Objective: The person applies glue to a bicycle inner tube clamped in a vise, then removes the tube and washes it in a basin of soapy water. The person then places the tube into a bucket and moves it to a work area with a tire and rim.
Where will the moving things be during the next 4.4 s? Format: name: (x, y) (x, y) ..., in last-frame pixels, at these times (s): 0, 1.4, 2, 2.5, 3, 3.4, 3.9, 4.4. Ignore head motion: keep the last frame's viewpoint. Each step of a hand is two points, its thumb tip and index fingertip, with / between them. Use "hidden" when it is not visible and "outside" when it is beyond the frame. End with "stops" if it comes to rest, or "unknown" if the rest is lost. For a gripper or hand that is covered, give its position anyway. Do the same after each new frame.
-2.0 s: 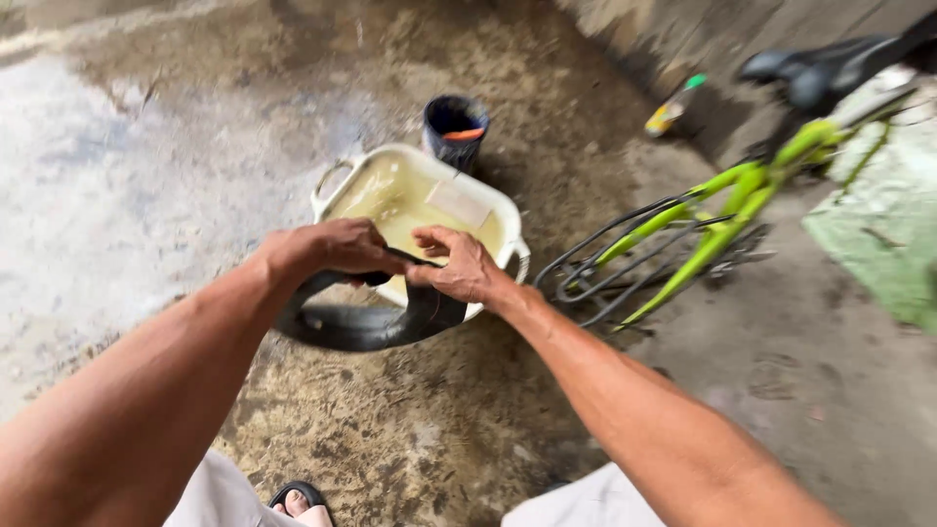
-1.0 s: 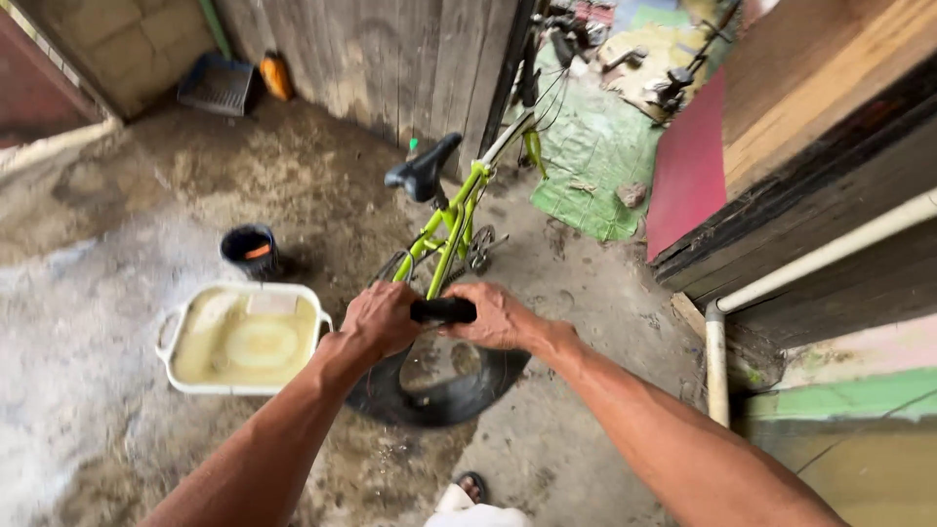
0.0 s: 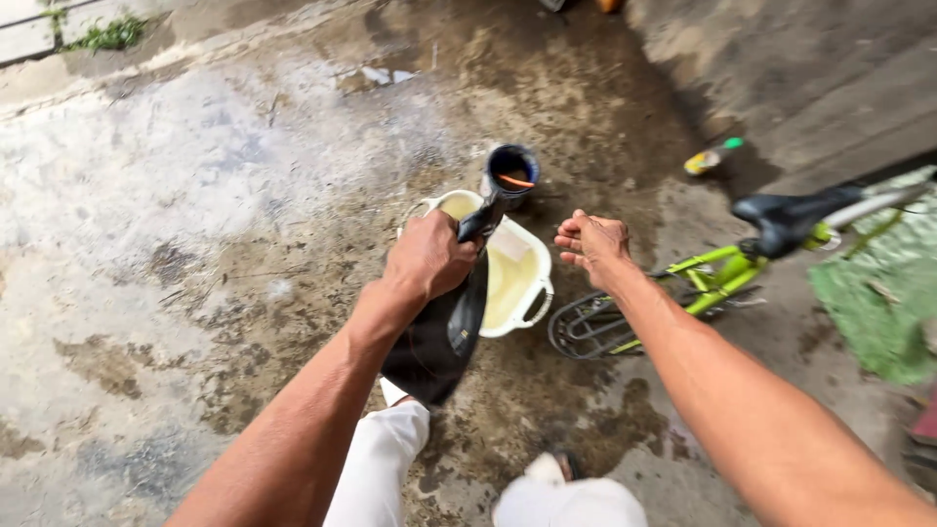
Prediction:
black rubber inner tube: (444, 319) (422, 191) (426, 187) (460, 221) (691, 435) outside outside outside
dark blue bucket with orange toothbrush: (511, 173) (511, 173) (529, 154) (584, 136) (919, 413) outside outside outside
left hand: (471, 243)/(451, 253) (441, 200)/(435, 203) (425, 199)/(419, 199) (520, 143)/(468, 149) (854, 356)/(806, 315) outside outside outside
right hand: (575, 207)/(565, 222) (543, 161)/(542, 171) (549, 166)/(549, 155) (628, 161)/(615, 155) outside/(919, 442) outside outside outside

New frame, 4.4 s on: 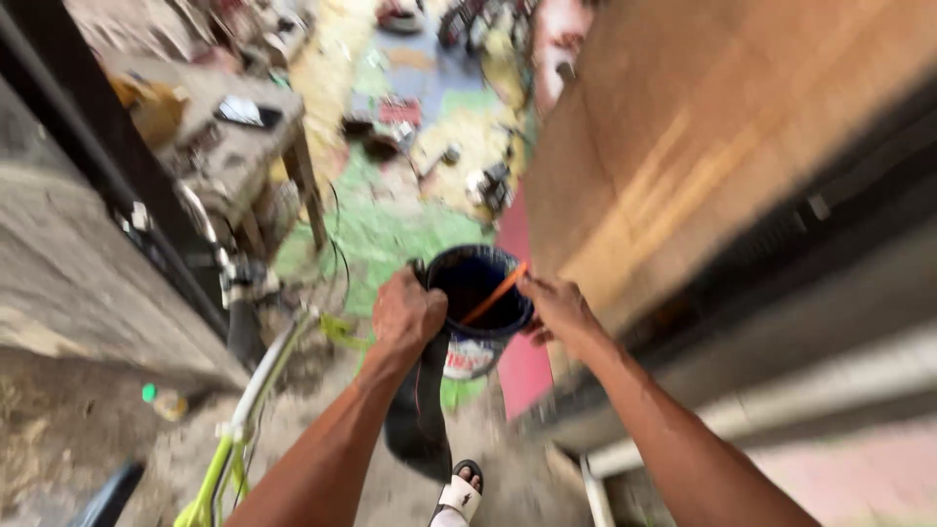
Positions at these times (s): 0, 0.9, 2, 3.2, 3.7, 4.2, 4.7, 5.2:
black rubber inner tube: (419, 403) (394, 81) (320, 2) outside outside outside outside outside
dark blue bucket with orange toothbrush: (477, 307) (408, 68) outside outside outside outside outside outside
left hand: (431, 295)/(420, 284) (373, 95)/(361, 97) (278, 8)/(263, 7) outside outside outside outside outside
right hand: (519, 283)/(513, 293) (442, 83)/(448, 99) outside/(326, 4) outside outside outside outside outside

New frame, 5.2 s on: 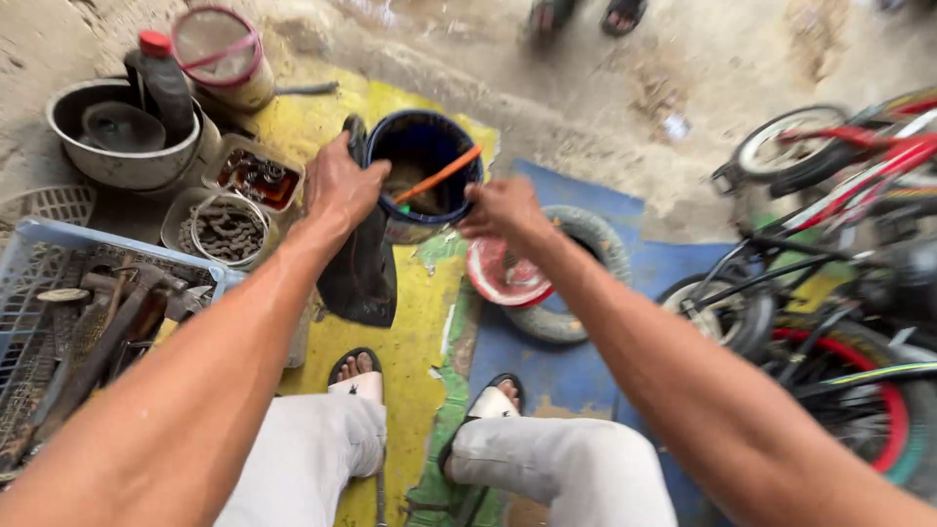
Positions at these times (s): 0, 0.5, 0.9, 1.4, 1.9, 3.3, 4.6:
black rubber inner tube: (359, 263) (335, 209) (372, 221) (394, 235) (361, 241) stops
red metal wheel rim: (508, 271) (508, 271) (508, 271) (518, 260) (484, 289) (493, 262) (493, 262)
small worn grey tire: (571, 278) (571, 278) (571, 278) (571, 278) (571, 278) (516, 250) (503, 255)
left hand: (383, 166)/(345, 138) (360, 125)/(341, 112) (428, 167)/(419, 160) (417, 199)/(403, 195) (456, 214)/(443, 192) (445, 218)/(453, 239) (454, 250)/(451, 250)
right hand: (467, 185)/(465, 199) (442, 147)/(445, 161) (491, 170)/(511, 176) (542, 238)/(550, 234) (505, 260)/(510, 251) (507, 252)/(520, 261) (546, 265)/(566, 253)

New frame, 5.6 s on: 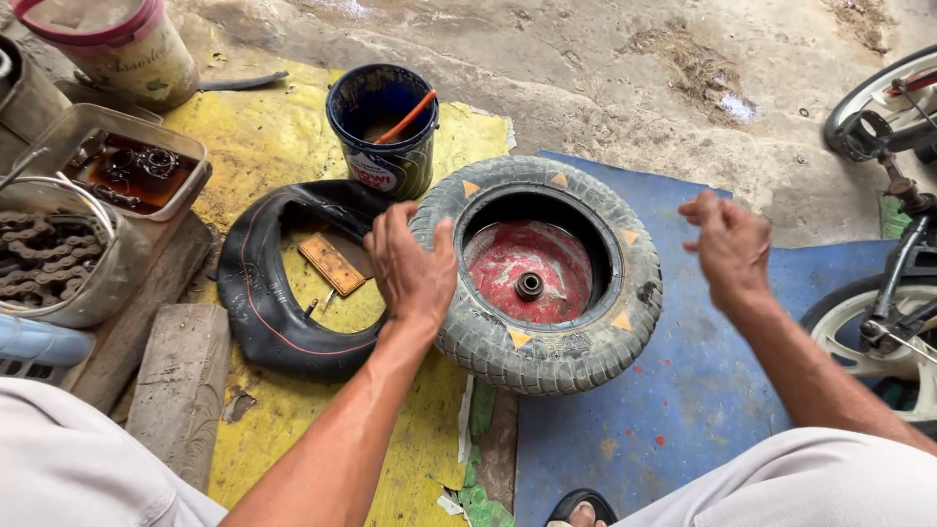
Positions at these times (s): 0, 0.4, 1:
left hand: (447, 221)/(413, 213) (520, 180)/(502, 161) (827, 40)/(682, 84)
right hand: (690, 197)/(683, 208) (650, 169)/(636, 172) outside/(864, 251)

